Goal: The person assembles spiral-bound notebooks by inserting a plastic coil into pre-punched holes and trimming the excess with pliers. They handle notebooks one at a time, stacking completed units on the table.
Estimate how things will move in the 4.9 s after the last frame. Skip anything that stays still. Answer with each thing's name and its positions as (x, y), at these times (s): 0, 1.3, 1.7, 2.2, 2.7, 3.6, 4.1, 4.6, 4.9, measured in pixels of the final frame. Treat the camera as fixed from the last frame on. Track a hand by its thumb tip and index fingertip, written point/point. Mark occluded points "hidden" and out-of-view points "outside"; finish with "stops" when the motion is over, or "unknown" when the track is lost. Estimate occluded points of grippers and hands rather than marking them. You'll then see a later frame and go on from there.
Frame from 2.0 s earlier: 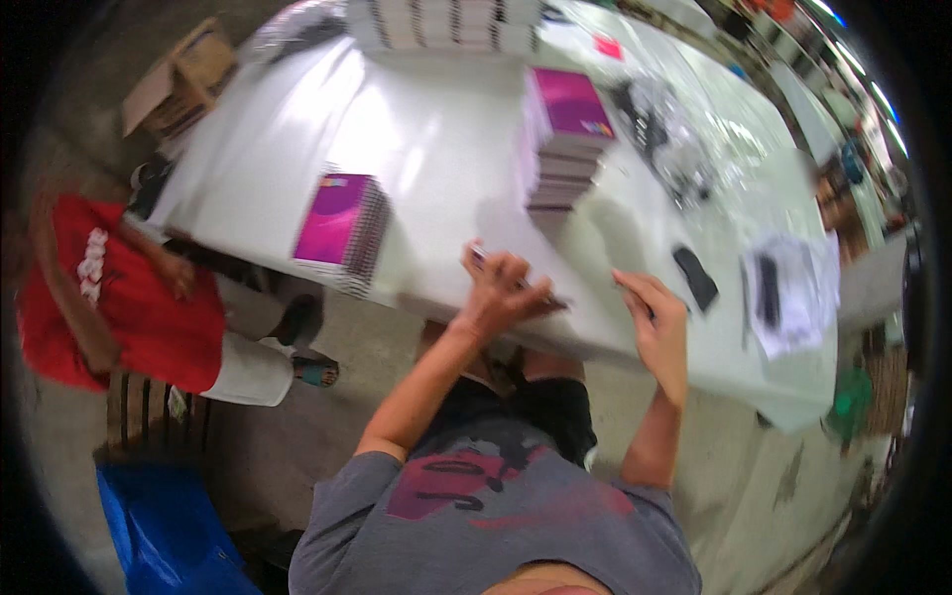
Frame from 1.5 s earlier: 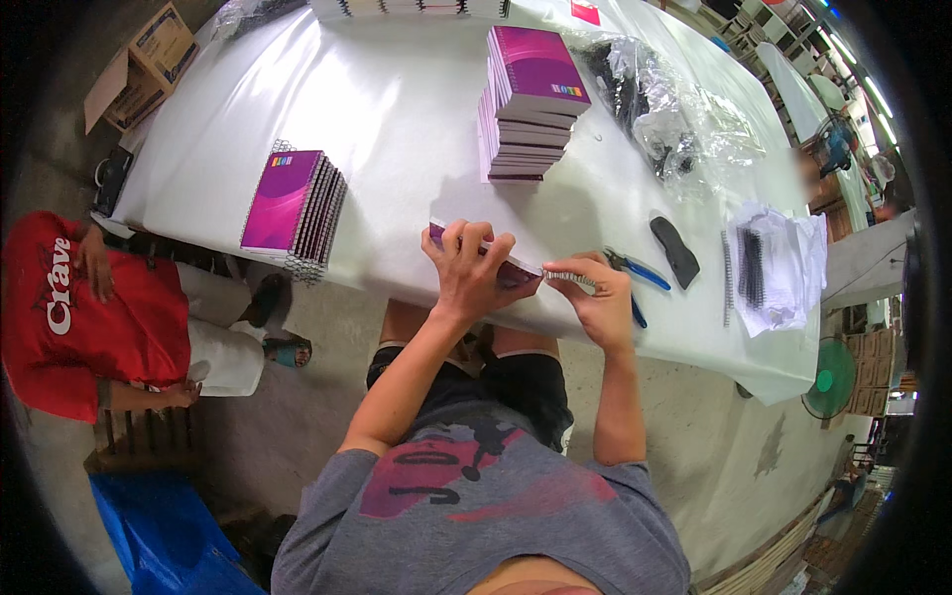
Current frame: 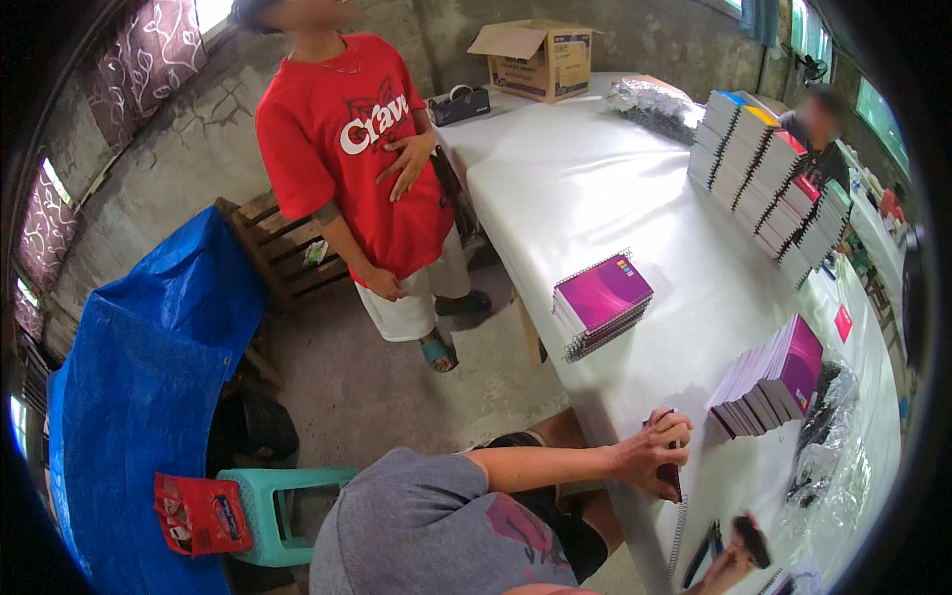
spiral binding coil: (680, 524) (679, 501) (676, 507) (677, 515) (674, 506) (680, 501) (680, 500) (683, 487) (682, 488)
black rubber pad: (751, 540) (696, 484) (694, 475) (689, 475) (689, 473) (691, 466) (700, 490) (701, 477) (704, 483)
left hand: (668, 500)/(673, 461) (665, 489)/(668, 458) (661, 482)/(671, 447) (666, 484)/(670, 446) (664, 481)/(667, 443) (662, 476)/(668, 444) (660, 477)/(675, 447) (669, 471)/(680, 439) (669, 478)/(682, 442)
right hand: (737, 537)/(749, 523) (685, 491)/(686, 482) (683, 491)/(684, 473) (677, 479)/(675, 464) (674, 475)/(673, 458) (674, 473)/(675, 457) (690, 478)/(685, 465) (691, 469)/(687, 461) (693, 470)/(690, 460)

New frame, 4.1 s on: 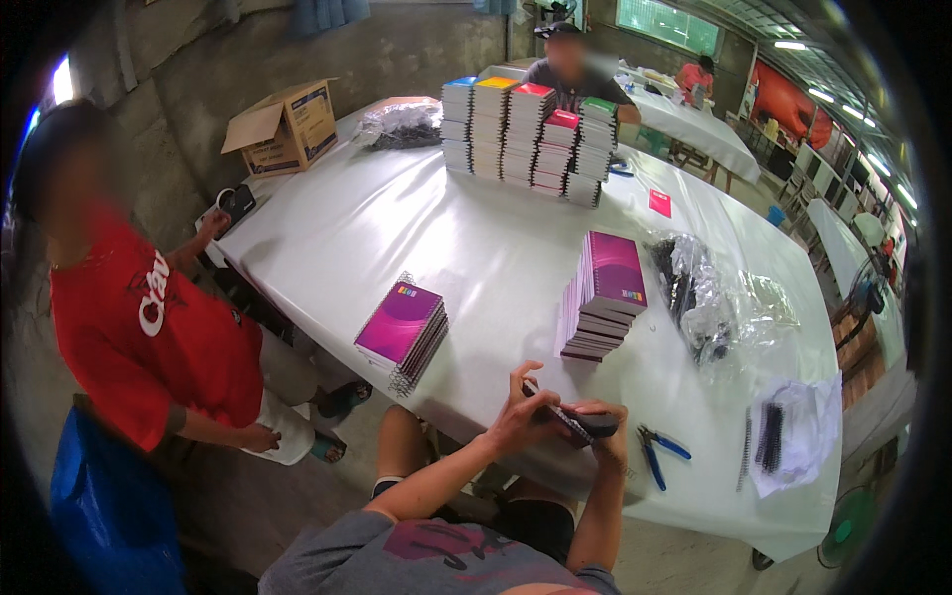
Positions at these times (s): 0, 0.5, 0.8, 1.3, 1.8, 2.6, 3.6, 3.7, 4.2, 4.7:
purple notebook: (556, 416) (565, 418) (564, 421) (567, 426) (565, 425) (568, 427) (568, 411) (571, 412) (562, 414) (547, 394)
spiral binding coil: (589, 439) (586, 427) (585, 428) (591, 436) (592, 439) (578, 420) (589, 407) (591, 407) (581, 403) (553, 390)
black rubber pad: (593, 424) (578, 422) (577, 424) (550, 409) (547, 404) (535, 390) (647, 421) stops
left hand: (561, 432)/(554, 402) (565, 422)/(554, 393) (568, 428)/(556, 395) (570, 435)/(554, 394) (570, 436)/(542, 384) (573, 437)/(545, 382) (551, 389)/(555, 379) (549, 385)/(555, 376) (556, 398)/(548, 376) (542, 405)/(536, 387)
right hand: (583, 418)/(573, 410) (582, 409)/(574, 405) (583, 410)/(576, 403) (592, 421)/(583, 408) (583, 408)/(576, 407) (580, 398)/(572, 388) (669, 431)/(694, 415) (644, 442)/(671, 425) (662, 449)/(680, 428) (624, 452)/(647, 433)

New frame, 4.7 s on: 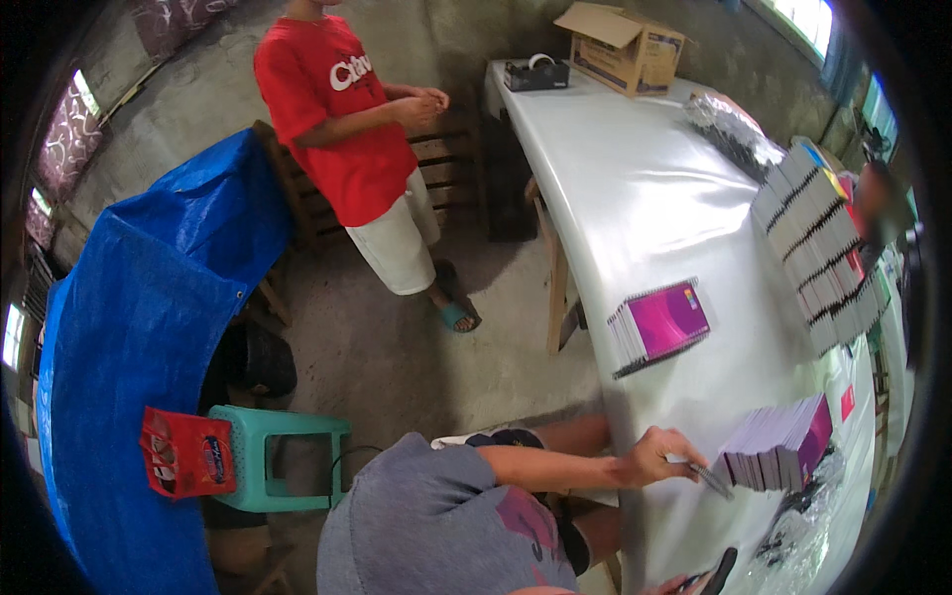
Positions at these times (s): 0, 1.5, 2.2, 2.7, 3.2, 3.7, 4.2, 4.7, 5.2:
purple notebook: (702, 475) (688, 440) (680, 484) (701, 381) (666, 317) (663, 317) (664, 316) (664, 317) (647, 309)
spiral binding coil: (708, 476) (711, 438) (704, 483) (717, 343) (665, 287) (665, 283) (665, 283) (666, 285) hidden
blue-handled pliers: (690, 583) (681, 530) (692, 555) stops
left hand: (690, 478)/(702, 463) (679, 398)/(692, 389) (676, 441)/(680, 429) (647, 353)/(651, 318) (631, 296)/(635, 292) (628, 284)/(645, 290) (620, 282)/(640, 292) (624, 285)/(646, 290) (611, 280)/(630, 285)
right hand: (670, 557)/(693, 560) (664, 529)/(683, 516) (669, 501)/(705, 490) (727, 404)/(745, 386) (696, 323)/(716, 312) (708, 315)/(700, 308) (709, 323)/(696, 311) (705, 329)/(698, 315) (694, 324)/(679, 309)

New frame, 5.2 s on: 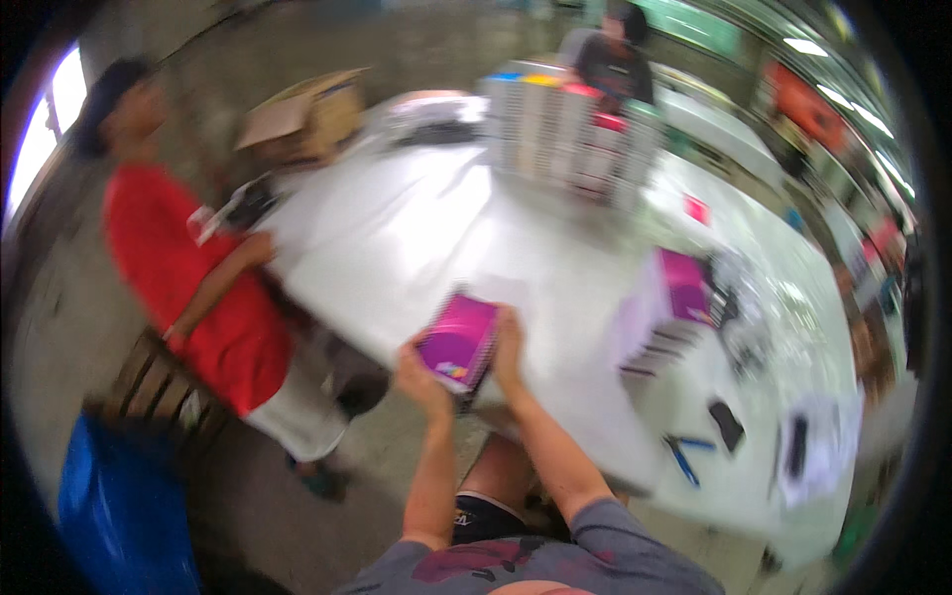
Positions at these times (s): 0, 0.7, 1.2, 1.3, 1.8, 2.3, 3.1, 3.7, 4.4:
purple notebook: (684, 286) (684, 286) (684, 286) (694, 288) (704, 277) (696, 277) (694, 283) (693, 268) (650, 437)
left hand: (404, 348)/(426, 335) (381, 369)/(367, 353) (453, 399)/(449, 391) (477, 395)/(469, 393) (470, 473)/(462, 466) (435, 527)/(430, 527) (424, 526)/(420, 527) (419, 501)/(415, 498) (624, 421)/(634, 401)
right hand: (507, 312)/(487, 309) (731, 301)/(758, 284) (726, 288)/(719, 279) (710, 290)/(704, 292) (709, 286)/(724, 284) (704, 284)/(722, 277) (694, 292)/(716, 274) (703, 290)/(717, 272) (621, 457)/(647, 446)

